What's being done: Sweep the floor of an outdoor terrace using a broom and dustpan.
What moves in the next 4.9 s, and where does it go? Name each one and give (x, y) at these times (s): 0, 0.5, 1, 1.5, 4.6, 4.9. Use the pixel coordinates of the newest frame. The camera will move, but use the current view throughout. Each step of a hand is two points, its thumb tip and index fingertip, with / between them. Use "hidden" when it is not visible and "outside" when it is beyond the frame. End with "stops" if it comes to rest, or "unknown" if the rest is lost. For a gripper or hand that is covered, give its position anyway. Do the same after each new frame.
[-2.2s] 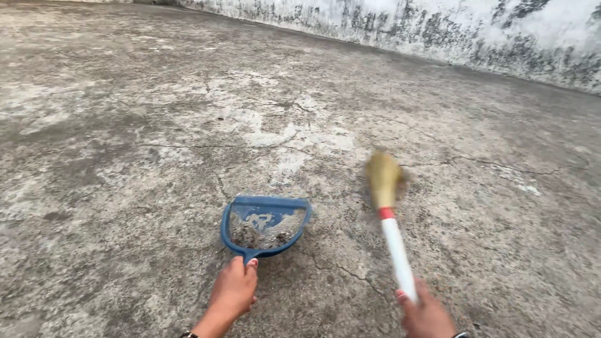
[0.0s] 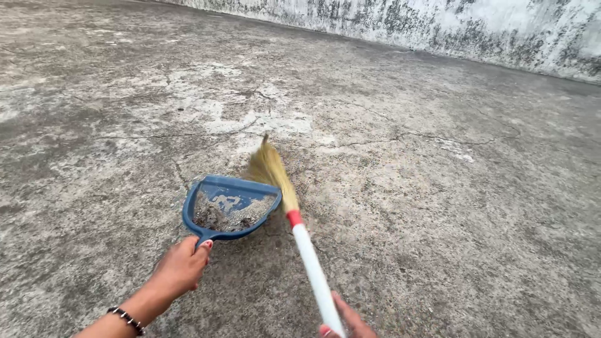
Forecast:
blue plastic dustpan: (230, 207) (247, 210) (271, 222) (275, 230) (257, 224) (258, 224)
straw broom with white and red handle: (295, 219) (400, 225) (450, 220) (346, 203) (351, 208) (306, 237)
left hand: (209, 240)/(205, 257) (223, 243)/(216, 261) (243, 254)/(236, 270) (246, 262)/(241, 271) (217, 244)/(214, 245) (227, 246)/(222, 247)
right hand: (328, 328)/(336, 296) (397, 312)/(418, 293) (438, 296)/(453, 278) (374, 307)/(375, 284) (385, 324)/(395, 289) (387, 294)/(376, 312)

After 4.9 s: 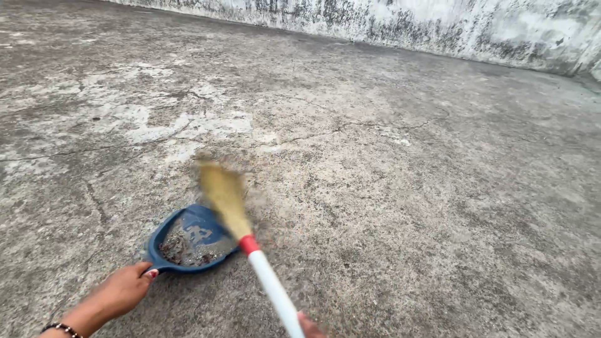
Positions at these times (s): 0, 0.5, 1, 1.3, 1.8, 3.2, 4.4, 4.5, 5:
blue plastic dustpan: (193, 239) (228, 236) (259, 208) (284, 197) (344, 213) (545, 247) (548, 201) (543, 185) (555, 140)
straw broom with white and red handle: (249, 245) (339, 219) (402, 195) (361, 232) (448, 237) outside outside outside outside
left hand: (154, 271)/(151, 272) (191, 263)/(183, 274) (224, 242)/(219, 240) (254, 228)/(245, 226) (324, 258)/(307, 252) (594, 336)/(524, 331) (564, 247)/(516, 236) (556, 226)/(510, 221) (556, 166)/(531, 181)
right hand: (336, 290)/(329, 309) (362, 322)/(374, 286) (408, 295)/(424, 267) (396, 337)/(390, 329) outside outside unknown

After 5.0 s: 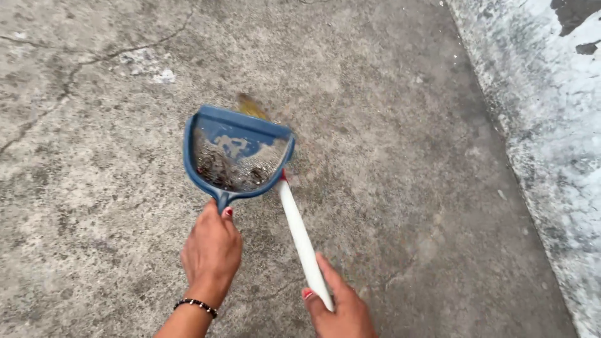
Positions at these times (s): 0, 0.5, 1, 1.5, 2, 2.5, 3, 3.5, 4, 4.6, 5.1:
blue plastic dustpan: (238, 154) (270, 141) (295, 158) (382, 140) (413, 132) (441, 115) (447, 104) (411, 67) (374, 38) (348, 46) (365, 19)
straw broom with white and red handle: (284, 184) (418, 181) (392, 145) (419, 172) (511, 176) (511, 137) (453, 145) (459, 104) (489, 76) (425, 66) (390, 70)
left hand: (228, 211)/(222, 215) (255, 197)/(245, 195) (292, 207)/(275, 203) (381, 186)/(365, 189) (412, 179)/(392, 179) (439, 159)/(419, 160) (444, 147)/(423, 148) (409, 105)/(391, 109) (372, 76)/(355, 82) (346, 86)/(329, 86) (359, 53)/(344, 57)
right hand: (313, 290)/(330, 250) (401, 237)/(403, 236) (407, 248)/(425, 222) (437, 232)/(439, 210) (500, 222)/(499, 221) (509, 212)/(513, 198) (470, 208)/(476, 187) (461, 166)/(459, 164) (463, 128)/(471, 123) (429, 143)/(441, 130) (405, 134)/(415, 120)

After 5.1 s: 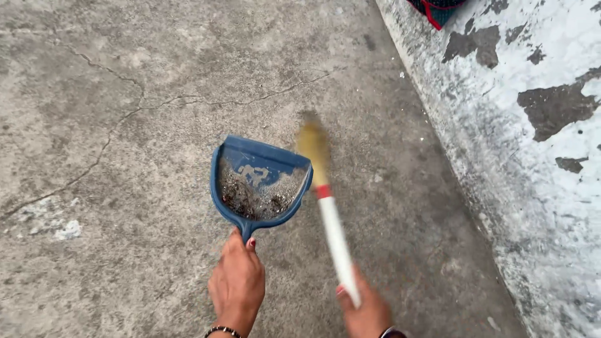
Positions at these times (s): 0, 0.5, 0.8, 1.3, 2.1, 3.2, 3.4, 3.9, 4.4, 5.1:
blue plastic dustpan: (260, 183) (253, 156) (279, 121) (285, 102) (308, 87) (213, 90) (205, 94) (210, 81) (220, 53) (207, 32)
straw broom with white and red handle: (325, 197) (428, 159) (319, 152) (418, 108) (409, 93) (300, 111) (242, 144) (356, 88) (277, 64) (259, 75)
left hand: (248, 239)/(237, 233) (247, 206)/(236, 206) (274, 169)/(264, 170) (285, 145)/(274, 151) (309, 130)/(298, 137) (219, 130)/(209, 133) (213, 134)/(199, 137) (214, 125)/(202, 128) (220, 96)/(209, 97) (205, 71)/(192, 72)
right hand: (344, 288)/(358, 263) (411, 197)/(413, 205) (325, 186)/(330, 171) (404, 153)/(411, 151) (410, 142)/(414, 139) (308, 177)/(320, 157) (288, 196)/(288, 167) (339, 126)/(342, 128) (301, 131)/(312, 114) (286, 133)/(293, 110)

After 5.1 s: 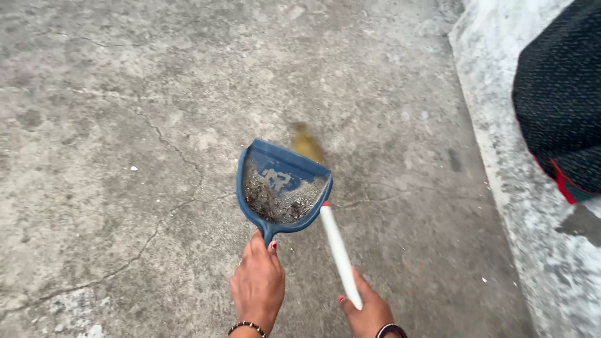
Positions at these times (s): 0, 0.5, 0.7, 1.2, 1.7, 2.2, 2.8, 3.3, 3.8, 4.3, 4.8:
blue plastic dustpan: (283, 188) (293, 160) (295, 162) (294, 155) (313, 142) (326, 123) (297, 83) (289, 58) (280, 50) (298, 44) (304, 27)
straw broom with white and red handle: (326, 210) (468, 215) (400, 195) (424, 177) (349, 172) (443, 167) (421, 118) (336, 95) (429, 112) (335, 72) (419, 80)
left hand: (271, 241)/(256, 230) (288, 212)/(272, 207) (291, 211)/(276, 205) (291, 202)/(275, 198) (309, 186)/(293, 182) (321, 162)/(306, 158) (289, 118)/(278, 116) (285, 89)/(277, 96) (276, 81)/(268, 88) (290, 72)/(282, 77) (295, 53)/(287, 59)
right hand: (343, 296)/(357, 265) (449, 254)/(451, 265) (398, 261)/(402, 262) (423, 247)/(433, 237) (384, 250)/(392, 227) (423, 211)/(425, 215) (407, 177)/(417, 173) (344, 138)/(352, 130) (409, 132)/(410, 140) (347, 116)/(356, 109) (400, 104)/(399, 111)

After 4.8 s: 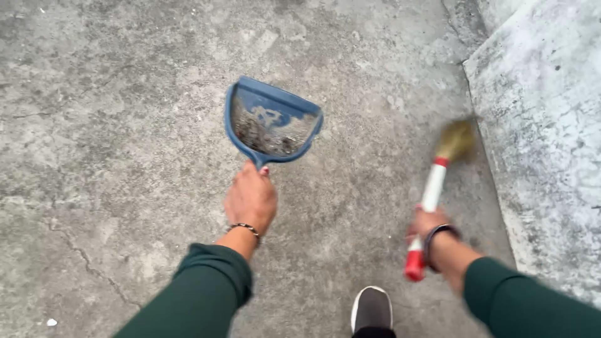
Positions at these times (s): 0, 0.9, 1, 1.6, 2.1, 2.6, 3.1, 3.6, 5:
blue plastic dustpan: (271, 121) (297, 101) (296, 101) (329, 60) (336, 8) outside outside outside outside
straw broom with white and red handle: (438, 173) (432, 130) (401, 119) (460, 104) (351, 68) (391, 38) (399, 21) outside outside
left hand: (260, 167)/(250, 168) (295, 142)/(282, 145) (297, 141)/(283, 145) (327, 98)/(315, 105) (327, 48)/(315, 53) (308, 23)/(299, 30) (295, 10)/(283, 14) outside/(294, 1) outside
right hand: (412, 205)/(410, 212) (418, 170)/(417, 176) (394, 169)/(395, 174) (450, 142)/(455, 141) (379, 116)/(386, 106) (388, 69)/(393, 76) (395, 63)/(407, 61) (363, 34)/(368, 29) (398, 11)/(400, 10)

